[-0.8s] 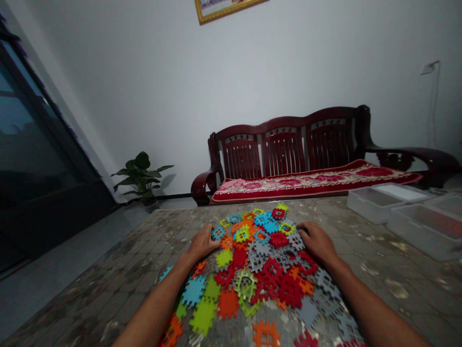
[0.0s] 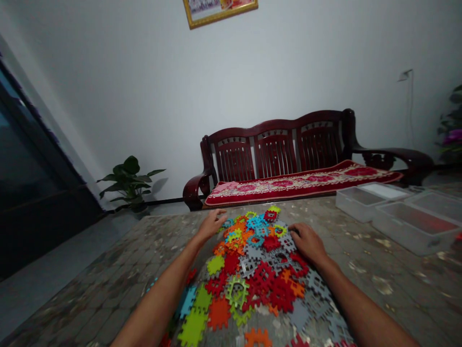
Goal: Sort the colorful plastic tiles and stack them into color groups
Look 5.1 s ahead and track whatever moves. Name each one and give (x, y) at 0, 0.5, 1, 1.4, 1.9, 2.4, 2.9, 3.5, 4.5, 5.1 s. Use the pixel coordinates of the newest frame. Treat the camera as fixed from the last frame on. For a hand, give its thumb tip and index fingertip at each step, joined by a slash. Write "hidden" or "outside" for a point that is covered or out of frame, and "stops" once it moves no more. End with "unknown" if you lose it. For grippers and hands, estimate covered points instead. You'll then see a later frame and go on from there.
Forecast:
orange window tile: (258, 339) (258, 339) (258, 339) (258, 339) (258, 339) (258, 339) (258, 339) (258, 339) (258, 339) (272, 313)
solid light blue tile: (152, 285) (152, 285) (152, 285) (152, 285) (158, 282) (164, 278) hidden hidden hidden hidden
light blue cutout tile: (219, 231) (225, 227) (219, 228) (224, 221) hidden hidden hidden hidden hidden hidden
orange lattice tile: outside outside outside outside outside (173, 303) (191, 264) hidden hidden hidden
left hand: (226, 220)/(227, 213) (221, 233)/(229, 225) (217, 232)/(221, 227) (225, 225)/(225, 221) (190, 276)/(188, 248) (181, 305)/(177, 272) (200, 262)/(198, 261) (215, 238)/(215, 236) (251, 253)/(249, 230) (289, 346)/(272, 270)
right hand: (293, 232)/(287, 231) (293, 232)/(288, 231) (293, 232)/(287, 231) (292, 231)/(287, 230) (293, 232)/(288, 231) (293, 232)/(289, 231) (293, 228)/(290, 228) (289, 231)/(289, 224) (265, 213)/(259, 214) (285, 243)/(289, 246)

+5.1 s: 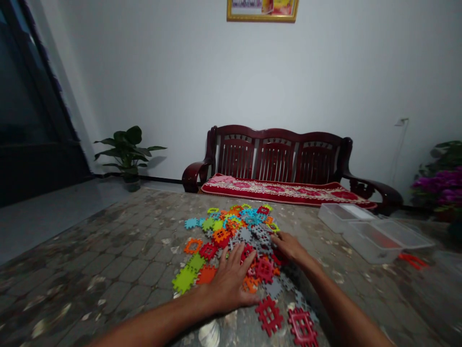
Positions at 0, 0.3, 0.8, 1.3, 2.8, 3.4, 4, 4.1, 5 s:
pile of colorful plastic tiles: (242, 245) (241, 244) (241, 244) (240, 242) (235, 239) (235, 239) (235, 238) (235, 238) (231, 236)
left hand: (259, 307)/(256, 253) (264, 288)/(257, 246) (266, 273)/(263, 240) (259, 251)/(260, 227) (272, 290)/(266, 254) (285, 298)/(271, 253) (273, 282)/(269, 247) (268, 280)/(268, 244) (216, 234)/(222, 209)
right hand: (270, 236)/(272, 239) (269, 235)/(271, 242) (265, 236)/(265, 240) (265, 226)/(262, 231) (271, 242)/(266, 234) (272, 252)/(269, 245) (270, 243)/(269, 248) (269, 240)/(268, 246) unknown

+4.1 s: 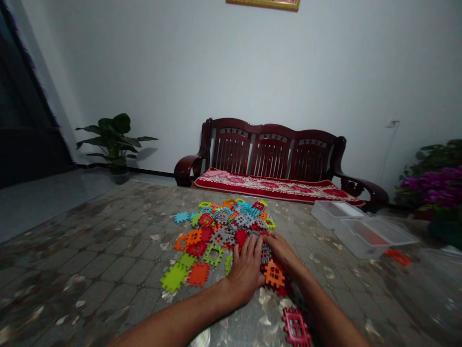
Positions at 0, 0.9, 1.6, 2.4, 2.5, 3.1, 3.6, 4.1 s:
solid red-orange tile: (198, 275) (198, 275) (219, 268) (231, 255) (236, 268) (250, 314) stops
red window tile: (296, 327) (296, 327) (273, 263) (274, 252) (274, 251) (280, 238) hidden hidden
left hand: (261, 277)/(262, 241) (209, 230)/(216, 204) (211, 275)/(216, 245) (225, 242)/(223, 247) (222, 237)/(221, 243) (214, 216)/(214, 223) (227, 254)/(223, 229) (240, 290)/(237, 243)

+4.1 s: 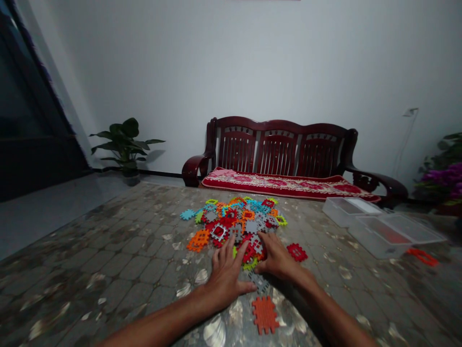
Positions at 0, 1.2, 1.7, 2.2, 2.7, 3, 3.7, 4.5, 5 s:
solid lime green tile: hidden (222, 264) (226, 261) (238, 261) (237, 259) (236, 258) (235, 261) hidden hidden
gray window tile: (299, 280) (299, 280) (299, 280) (299, 280) (296, 274) (289, 267) (270, 261) (263, 240) hidden
gray window tile: (260, 282) (260, 282) (260, 282) (260, 282) (260, 282) (260, 282) (264, 274) (259, 249) hidden
red cutout tile: (297, 253) hidden (295, 252) (306, 253) (303, 269) (296, 266) (279, 259) (275, 254) hidden
left hand: (253, 289)/(247, 243) (217, 224)/(222, 214) (223, 269)/(232, 256) (239, 265)/(243, 258) (230, 265)/(240, 266) (233, 258)/(240, 242) (240, 241)/(244, 223) (227, 218)/(228, 211) (206, 205)/(206, 203)
right hand: (257, 270)/(254, 234) (245, 219)/(244, 201) (305, 291)/(285, 247) (303, 263)/(302, 258) (307, 290)/(293, 266) (296, 275)/(291, 257) (273, 275)/(265, 254) (260, 253)/(260, 243) (270, 201)/(269, 199)

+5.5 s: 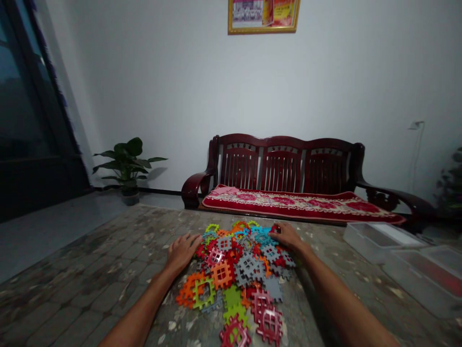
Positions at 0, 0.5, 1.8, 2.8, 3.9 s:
pile of colorful plastic tiles: (238, 265) (238, 276) (234, 279) (241, 284) (248, 288)
right hand: (270, 234)/(274, 226) (279, 239)/(279, 228) (247, 241)/(247, 239) (286, 261)/(286, 250) (297, 265)/(289, 258)

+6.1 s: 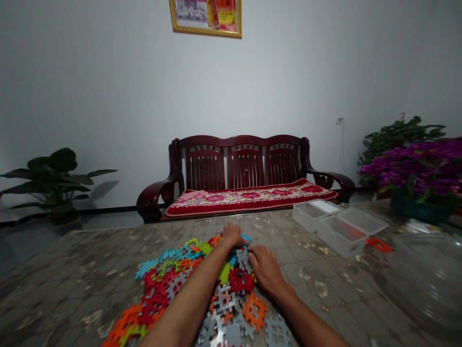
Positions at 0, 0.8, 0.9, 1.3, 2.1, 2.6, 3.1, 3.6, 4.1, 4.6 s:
pile of colorful plastic tiles: (199, 289) (206, 299) (205, 301) (205, 292) (205, 292) (203, 290) (204, 290) (208, 288) (210, 291) (202, 297)
left hand: (248, 247)/(240, 234) (209, 242)/(215, 232) (203, 253)/(208, 237) outside/(214, 334) (191, 338)/(208, 319) outside (213, 283)/(211, 279) (181, 276)/(177, 260) (185, 278)/(183, 262) (159, 267)/(166, 250)
right hand: (251, 254)/(246, 253) (252, 252)/(248, 254) (253, 251)/(248, 252) (252, 251)/(248, 252) (253, 251)/(248, 253) (252, 254)/(249, 256) (251, 257)/(247, 255) (239, 260)/(241, 245) (226, 252)/(224, 235) (175, 262)/(175, 246)

